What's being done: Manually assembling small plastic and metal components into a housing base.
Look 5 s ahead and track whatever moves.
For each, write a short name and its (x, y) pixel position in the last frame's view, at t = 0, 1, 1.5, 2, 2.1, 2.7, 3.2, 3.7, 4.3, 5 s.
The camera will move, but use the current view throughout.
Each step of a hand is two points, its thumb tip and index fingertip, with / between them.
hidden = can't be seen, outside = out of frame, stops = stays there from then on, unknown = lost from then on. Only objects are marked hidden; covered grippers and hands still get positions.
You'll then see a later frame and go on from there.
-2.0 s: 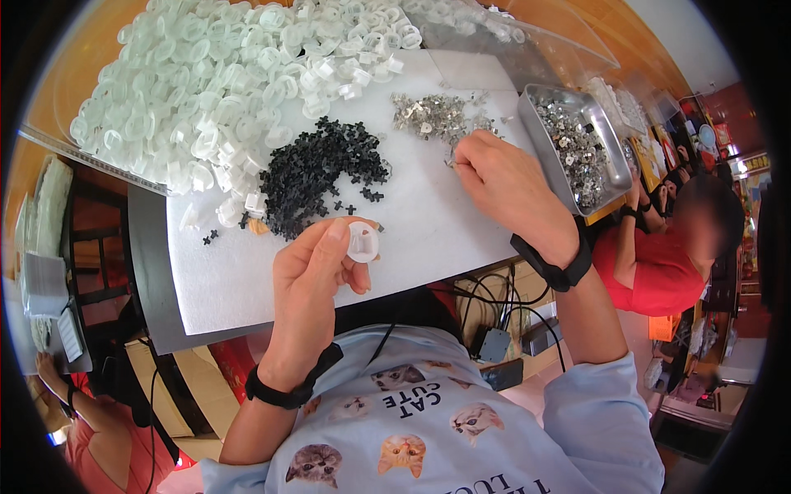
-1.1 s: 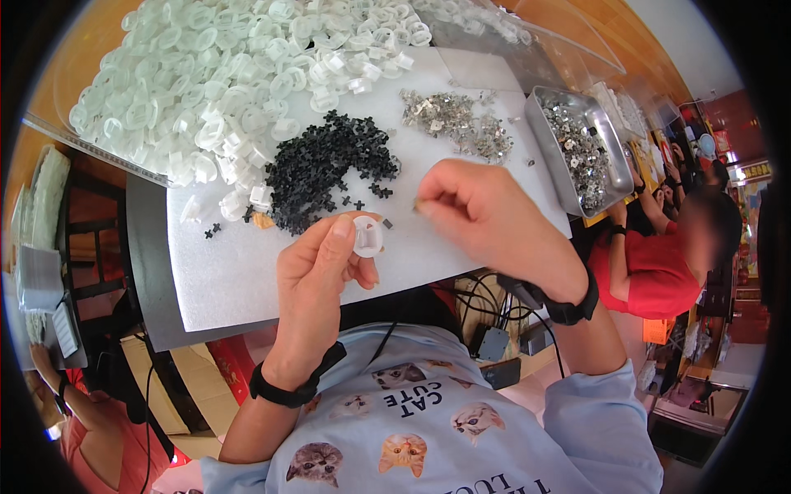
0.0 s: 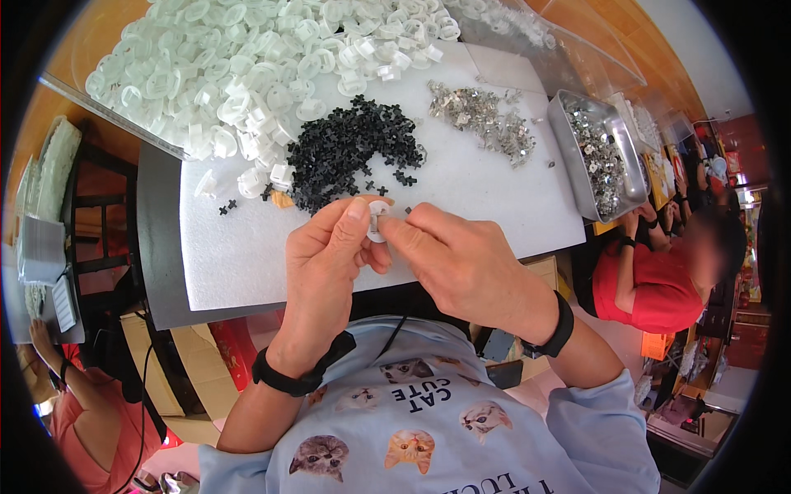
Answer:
round white plastic housing: (378, 221) (377, 218) (380, 222) (384, 229) (368, 224) (325, 233) (329, 237) (348, 231) (349, 244) (350, 251)
small silver metal clip: (378, 224) hidden hidden hidden (371, 230) (325, 242) (330, 247) hidden hidden hidden
left hand: (357, 201)/(389, 204) (364, 214)/(382, 200) (368, 220)/(384, 203) (375, 230)/(388, 211) (353, 225)/(375, 209) (292, 230)/(325, 209) (297, 227)/(335, 216) (317, 219)/(352, 199) (324, 226)/(360, 218) (318, 217)/(366, 225)
right hand: (418, 255)/(393, 229) (392, 231)/(398, 228) (392, 236)/(398, 234) (404, 232)/(408, 228) (407, 205)/(406, 201) (387, 179)/(380, 176) (382, 179)/(384, 177) (362, 228)/(378, 239) (358, 236)/(374, 243) (359, 241)/(381, 253)

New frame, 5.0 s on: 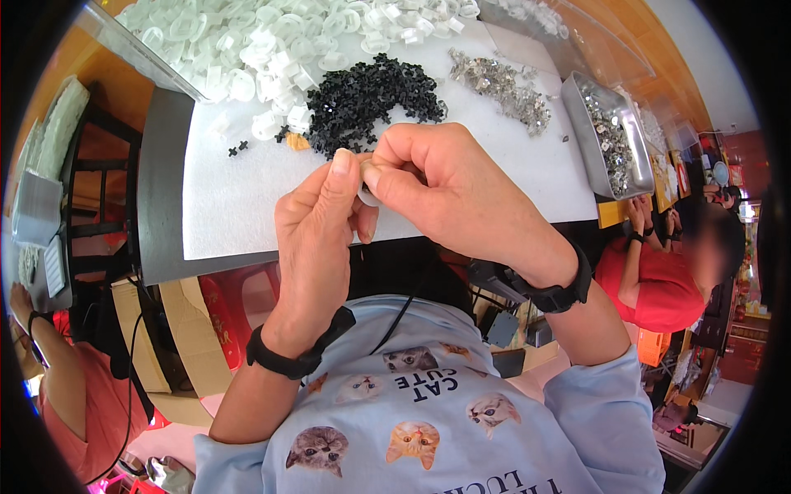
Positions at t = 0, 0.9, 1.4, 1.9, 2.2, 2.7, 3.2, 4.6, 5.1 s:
round white plastic housing: (368, 191) (352, 192) (379, 191) (387, 184) stops
black cross-shaped plastic piece: hidden hidden (372, 191) (381, 184) (384, 183) (384, 182) (390, 177) hidden (385, 184)
left hand: (338, 151)/(384, 169) (318, 158)/(365, 177) (353, 165)/(391, 171) (367, 182)/(386, 163) (375, 191)/(389, 164) (380, 189)/(393, 164) (383, 184)/(398, 166) (387, 180)/(400, 172) (376, 187)/(396, 169)
right hand: (380, 178)/(400, 197) (358, 171)/(378, 182) (390, 184)/(424, 199) (399, 180)/(426, 196) (403, 183)/(427, 196) (404, 182)/(423, 197) (406, 182)/(428, 194) (400, 179)/(427, 197) (400, 175)/(429, 199)

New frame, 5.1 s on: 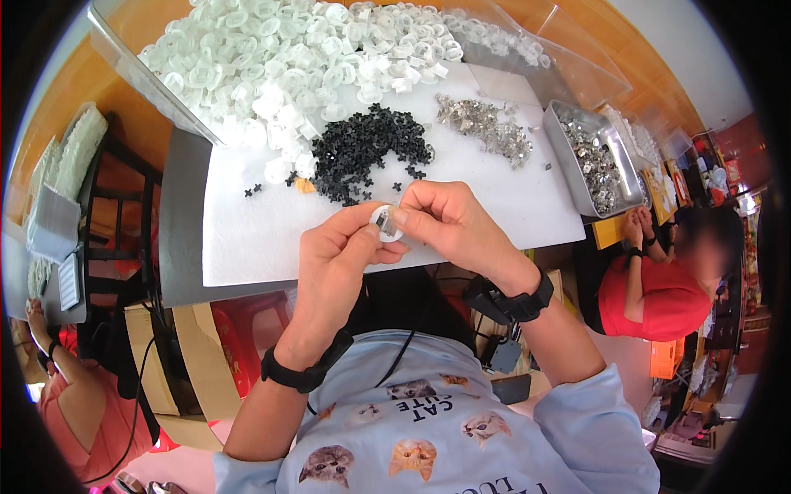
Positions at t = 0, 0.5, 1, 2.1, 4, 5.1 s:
round white plastic housing: (387, 224) (391, 221) (515, 60) hidden hidden hidden
round white plastic housing: hidden hidden hidden (363, 174) (416, 217) (407, 213)
left hand: (373, 224)/(391, 208) (377, 219)/(396, 208) (382, 214)/(391, 201) (350, 202)/(384, 196) (406, 214)/(418, 209) (386, 197)/(414, 204)
right hand: (394, 213)/(420, 233) (397, 212)/(421, 234) (527, 64)/(528, 87) (394, 178)/(398, 171) (499, 158)/(492, 148) (468, 179)/(474, 178)

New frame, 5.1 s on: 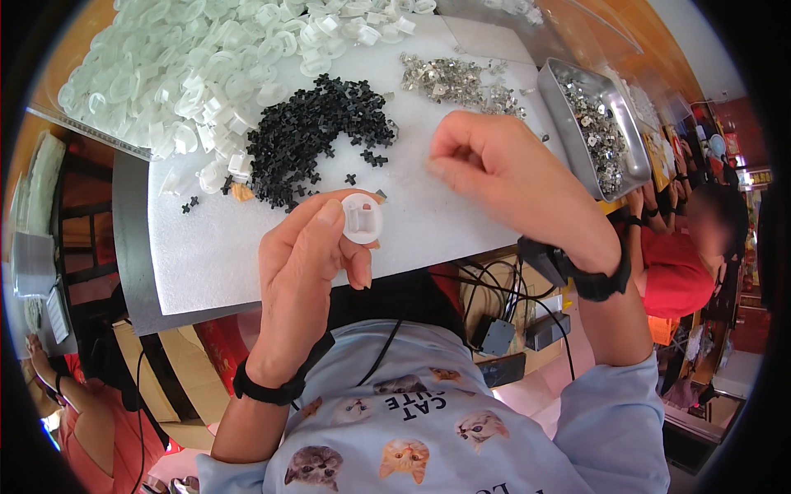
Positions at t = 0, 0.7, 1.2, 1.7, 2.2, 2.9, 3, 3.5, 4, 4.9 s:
round white plastic housing: (361, 219) (353, 216) (358, 213) (358, 210) (354, 210) (358, 218) (355, 223) (332, 218) stops
small silver metal clip: hidden (357, 222) (362, 216) (363, 216) (361, 222) (358, 229) (357, 230) (336, 229) stops
left hand: (329, 205)/(372, 202) (321, 201)/(365, 197) (329, 197)/(370, 197) (330, 200)/(367, 186) (340, 210)/(363, 189) (347, 224)/(364, 196) (335, 220)/(363, 197) (297, 214)/(339, 188) stops
right hand: (442, 162)/(451, 160) (399, 246)/(384, 227) (401, 233)/(378, 215) (390, 229)/(386, 224) (369, 221)/(371, 224) (372, 229)/(376, 234) (385, 216)/(383, 214) (419, 164)/(406, 159) (416, 173)/(405, 164) (432, 171)/(424, 161)

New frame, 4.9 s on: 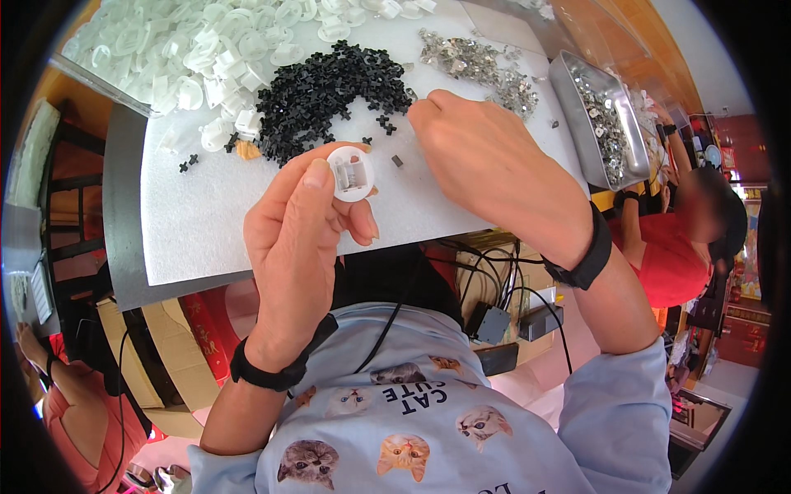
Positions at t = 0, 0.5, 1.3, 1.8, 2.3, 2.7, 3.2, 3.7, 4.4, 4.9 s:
round white plastic housing: (350, 174) (365, 180) (368, 188) (398, 146) (377, 127) (360, 145) (361, 164) (358, 182) (359, 196) (345, 214)
black cross-shaped plastic piece: hidden (412, 145) (369, 188) (388, 166) (402, 148) (412, 137) (409, 139) hidden hidden hidden
left hand: (313, 163)/(359, 148) (326, 149)/(381, 176) (337, 141)/(366, 196) (404, 161)/(397, 145) (371, 123)/(378, 116) (335, 126)/(363, 125) (321, 142)/(364, 147) (319, 143)/(372, 175) (314, 137)/(357, 203) (305, 157)/(342, 215)
right hand: (448, 144)/(440, 134) (430, 141)/(419, 147) (396, 175)/(389, 169) (418, 136)/(403, 170) (432, 122)/(406, 141) (467, 145)/(437, 120) (443, 150)/(435, 144) (414, 137)/(421, 132) (366, 176)/(377, 169) (340, 198)/(348, 160)

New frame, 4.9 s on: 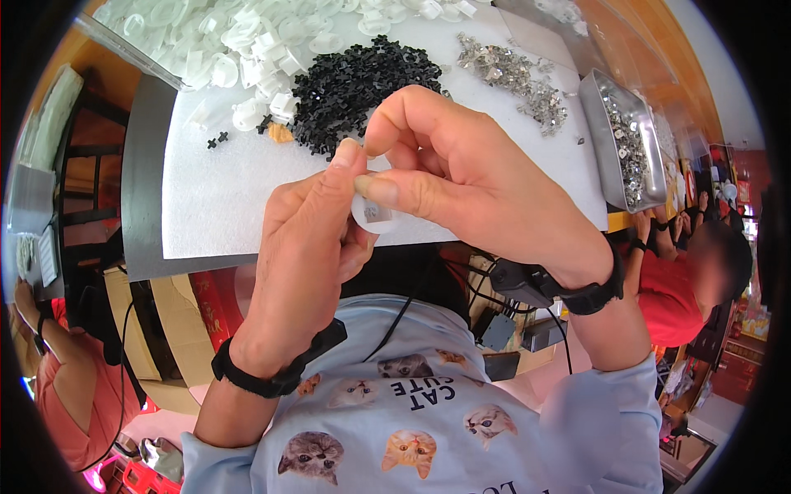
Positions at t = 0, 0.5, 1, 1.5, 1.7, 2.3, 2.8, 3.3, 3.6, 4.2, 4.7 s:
round white plastic housing: (376, 207) (382, 182) (391, 185) (390, 185) (386, 188) (382, 189) (392, 191) (394, 183) (394, 186) (390, 187) (387, 188)
black cross-shaped plastic piece: hidden (369, 180) (383, 179) (384, 178) (380, 182) (379, 181) (388, 185) (390, 177) (389, 179) stops
left hand: (341, 147)/(372, 209) (350, 154)/(388, 159) (374, 188)/(402, 161) (374, 184)/(400, 160) (371, 187)/(397, 166) (372, 185)/(394, 168) (383, 189)/(408, 171) (379, 184)/(402, 169) (376, 184)/(400, 168) (384, 179)/(406, 175) (376, 190)/(401, 172)
right hand: (373, 192)/(383, 155) (395, 177)/(433, 202) (409, 178)/(435, 201) (409, 183)/(433, 198) (404, 186)/(430, 202) (396, 183)/(420, 204) (409, 183)/(429, 207) (406, 193)/(429, 205) (404, 197)/(428, 204) stops

